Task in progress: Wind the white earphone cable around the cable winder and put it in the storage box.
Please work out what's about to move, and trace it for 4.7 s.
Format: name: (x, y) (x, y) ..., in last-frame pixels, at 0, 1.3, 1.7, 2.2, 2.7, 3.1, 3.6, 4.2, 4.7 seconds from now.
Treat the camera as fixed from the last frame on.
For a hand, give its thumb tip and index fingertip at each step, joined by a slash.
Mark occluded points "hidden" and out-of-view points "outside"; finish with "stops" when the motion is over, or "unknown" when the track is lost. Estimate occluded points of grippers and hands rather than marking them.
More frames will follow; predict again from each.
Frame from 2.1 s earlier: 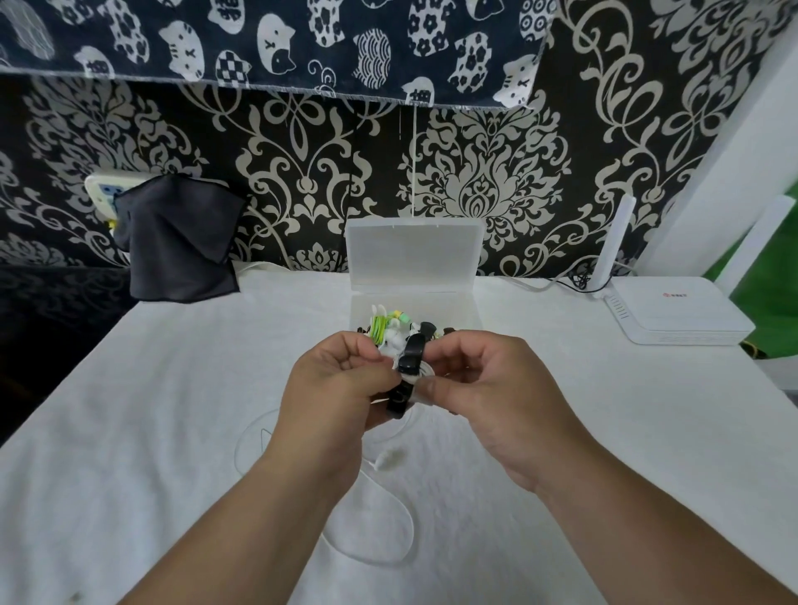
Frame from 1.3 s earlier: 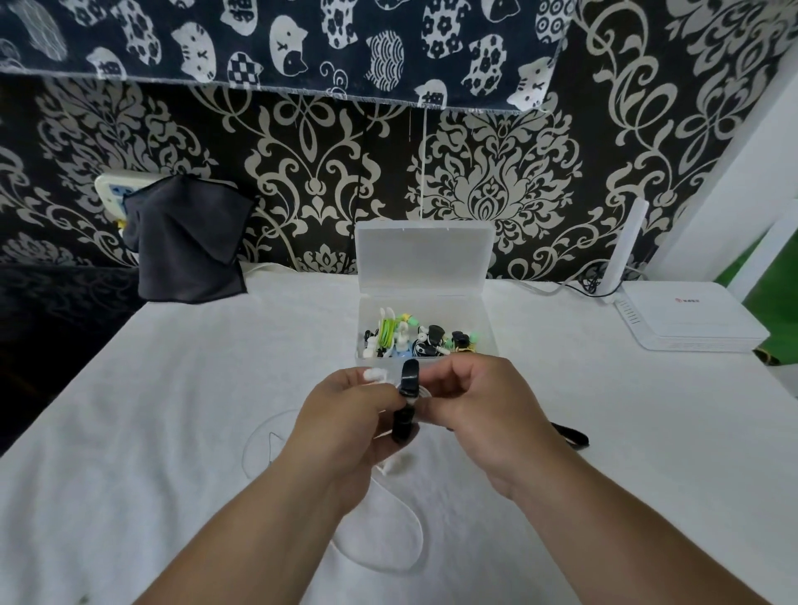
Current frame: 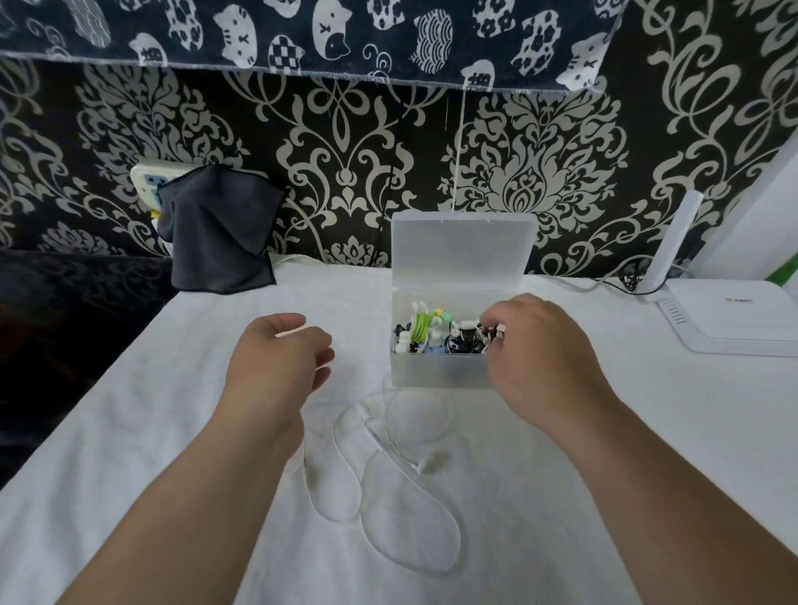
black cable winder with coiled white earphones: (491, 333) (510, 332) stops
white earphone cable: (378, 464) (406, 440) (451, 429) (488, 437) (491, 463) (516, 482) (502, 451) (494, 451) (492, 457)
black cable winder: (615, 443) (615, 443) (615, 443) (615, 443) (615, 443) (603, 435) (537, 364) (497, 376) (500, 370)
left hand: (322, 335)/(312, 316) (364, 307)/(375, 318) (333, 289)/(360, 343) (394, 321)/(405, 329) (470, 400)/(444, 413) (534, 485)/(495, 549) (498, 354)/(506, 324) (470, 367)/(478, 355) (446, 349)/(463, 340)
right hand: (506, 337)/(484, 329) (420, 368)/(413, 404) (530, 334)/(492, 345) (573, 313)/(553, 325) (647, 425)/(643, 436) (613, 438)/(606, 434) (511, 376)/(517, 363) (503, 384)/(500, 410) (510, 394)/(514, 430)

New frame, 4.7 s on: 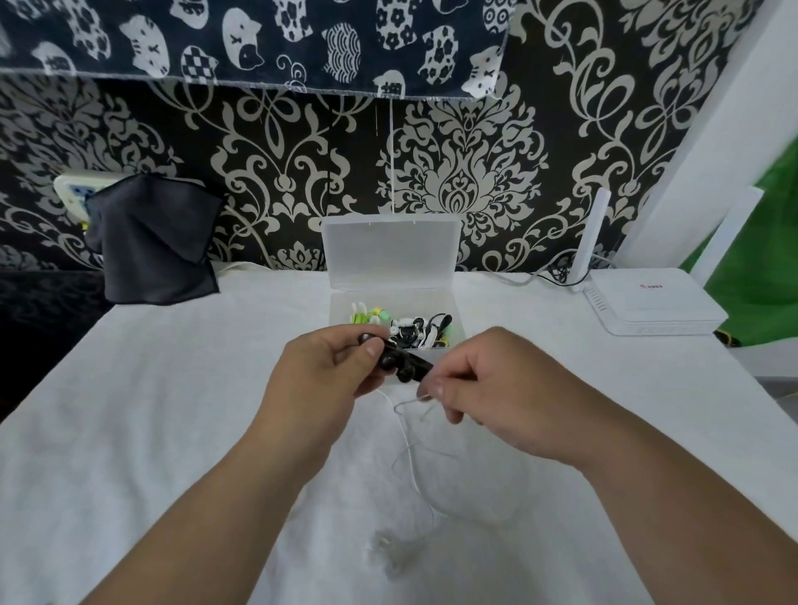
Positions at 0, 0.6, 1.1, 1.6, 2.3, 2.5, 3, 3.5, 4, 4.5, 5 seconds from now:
white earphone cable: (408, 443) (413, 441) (415, 442) (410, 413) (403, 424) (404, 418) (437, 374) (439, 373) (442, 381) (448, 386) (446, 388)
black cable winder: (399, 359) (414, 366) (416, 361) (404, 373) (393, 378) (392, 380) (408, 387) (408, 372) (416, 368) (440, 348) (437, 353)
left hand: (371, 346)/(387, 336) (387, 350)/(405, 338) (422, 378)/(411, 336) (400, 374)/(405, 348) (380, 375)/(399, 351) (378, 376)/(396, 350) (402, 397)/(412, 360) (396, 375)/(417, 343) (398, 375)/(425, 331) (424, 384)/(427, 349) (415, 375)/(421, 355)
right hand: (426, 383)/(423, 416) (432, 368)/(427, 352) (425, 354)/(426, 344) (513, 280)/(515, 268) (442, 385)/(404, 319) (416, 395)/(404, 364) (452, 299)/(451, 308) (469, 288)/(464, 298) (462, 305)/(467, 316) (469, 310)/(471, 315) (459, 313)/(452, 318)

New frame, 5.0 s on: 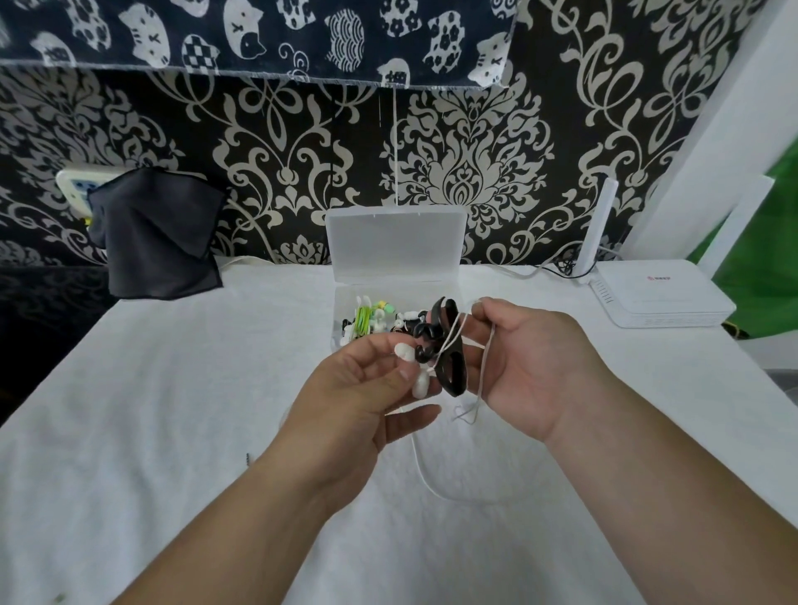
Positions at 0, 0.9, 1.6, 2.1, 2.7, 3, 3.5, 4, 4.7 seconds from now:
white earphone cable: (454, 380) (466, 383) (468, 383) (470, 390) (470, 398) (472, 399) (473, 388) stops
black cable winder: (445, 346) (443, 373) (444, 366) (456, 371) (464, 382) (465, 371) (463, 390) stops
left hand: (423, 367)/(429, 347) (430, 383)/(437, 354) (431, 377)/(439, 345) (450, 392)/(445, 345) (444, 397)/(463, 365) (455, 394)/(465, 363) (444, 390)/(466, 385) (439, 396)/(461, 377) (458, 400)/(460, 368)
right hand: (465, 305)/(459, 310) (484, 310)/(480, 312) (501, 290)/(488, 298) (484, 298)/(476, 312) (498, 302)/(491, 314) (515, 299)/(494, 311) (507, 289)/(490, 301) (494, 289)/(485, 306) (493, 285)/(481, 306)

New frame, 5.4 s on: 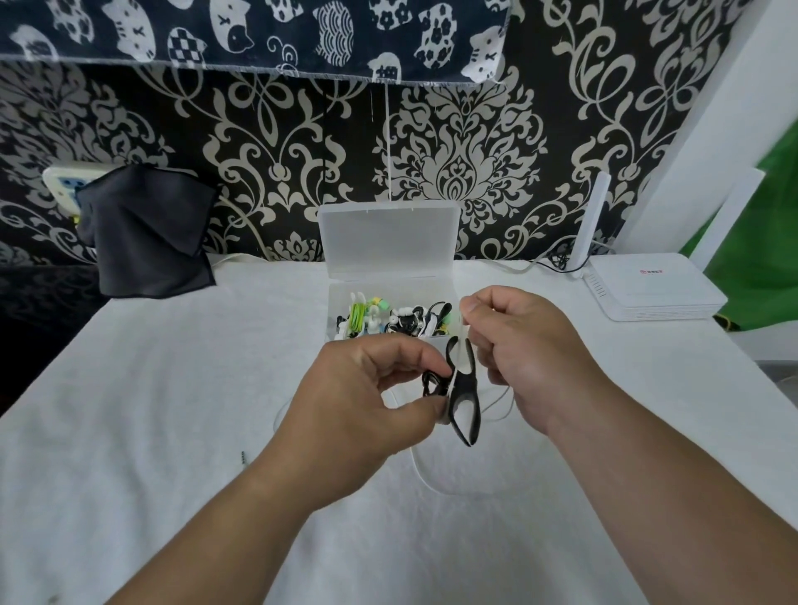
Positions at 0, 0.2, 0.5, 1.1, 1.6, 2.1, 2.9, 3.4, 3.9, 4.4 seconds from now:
white earphone cable: (464, 393) (428, 390) (402, 398) (406, 401) (427, 396) (397, 393) (416, 387) (404, 368) (393, 368) (391, 374)
black cable winder: (458, 389) (422, 346) (378, 325) (397, 352) (426, 386) (373, 322) (412, 372) (401, 342) (376, 328) (386, 334)
left hand: (453, 405)/(459, 371) (414, 367)/(416, 337) (373, 339)/(369, 311) (386, 365)/(399, 343) (416, 402)/(425, 369) (368, 341)/(363, 312) (398, 382)/(414, 365) (395, 365)/(395, 332) (372, 344)/(369, 319) (377, 356)/(384, 333)
right hand: (462, 302)/(464, 328) (439, 347)/(441, 370) (401, 365)/(410, 402) (426, 339)/(423, 369) (433, 326)/(433, 336) (402, 368)/(394, 405) (441, 319)/(438, 352) (409, 364)/(410, 408) (399, 375)/(403, 421) (387, 399)/(390, 448)

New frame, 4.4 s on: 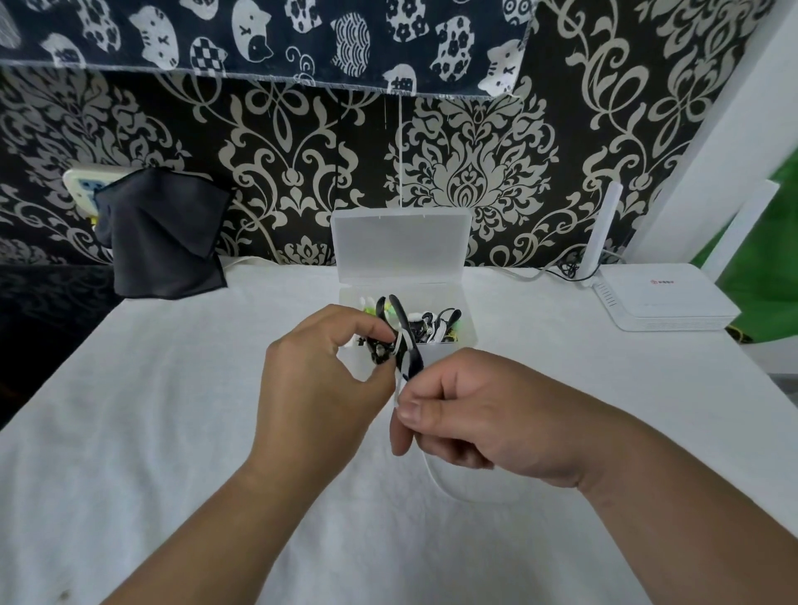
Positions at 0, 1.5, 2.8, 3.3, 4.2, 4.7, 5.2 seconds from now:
white earphone cable: (403, 380) (400, 366) (439, 399) (395, 369) (423, 393) (446, 409) (445, 398)
black cable winder: (398, 341) (388, 337) (431, 386) (373, 326) (406, 373) (439, 406) (437, 398)
left hand: (388, 361)/(396, 339) (378, 356)/(385, 331) (423, 415)/(429, 377) (370, 345)/(365, 319) (393, 388)/(411, 370) (423, 418)/(440, 390) (422, 409)/(442, 381)
right hand: (399, 405)/(401, 455) (400, 376)/(407, 420) (436, 341)/(444, 364) (396, 367)/(392, 409) (440, 354)/(449, 385) (444, 343)/(458, 364) (443, 329)/(452, 358)

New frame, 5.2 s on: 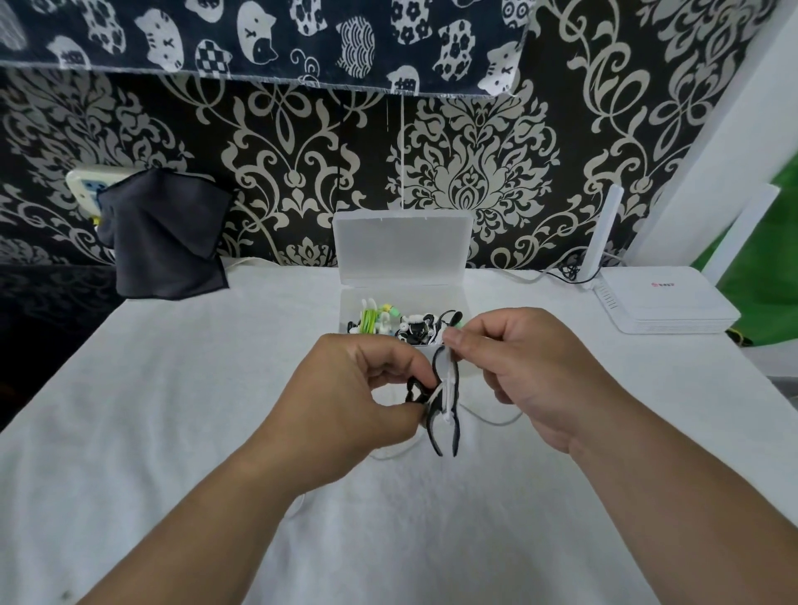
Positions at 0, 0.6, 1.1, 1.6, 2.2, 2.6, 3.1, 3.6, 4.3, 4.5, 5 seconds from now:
white earphone cable: (446, 399) (397, 353) (424, 387) (429, 365) (397, 359) (425, 385) (415, 347) (392, 344) (436, 384) (442, 380) (396, 348)
black cable winder: (439, 399) (387, 342) (419, 383) (427, 366) (390, 353) (419, 384) (413, 347) (387, 340) (429, 388) (437, 380) (390, 345)
left hand: (424, 410)/(443, 382) (376, 357)/(379, 332) (400, 394)/(423, 379) (429, 392)/(423, 353) (377, 364)/(389, 345) (400, 396)/(423, 381) (410, 371)/(405, 341) (379, 358)/(381, 334) (410, 394)/(435, 378) (421, 395)/(431, 371) (382, 363)/(383, 339)
right hand: (445, 331)/(453, 359) (406, 382)/(412, 431) (453, 330)/(451, 364) (440, 341)/(442, 378) (412, 378)/(416, 418) (448, 338)/(449, 360) (418, 380)/(417, 417) (428, 375)/(431, 406) (451, 329)/(453, 342) (451, 330)/(450, 353) (416, 381)/(419, 414)

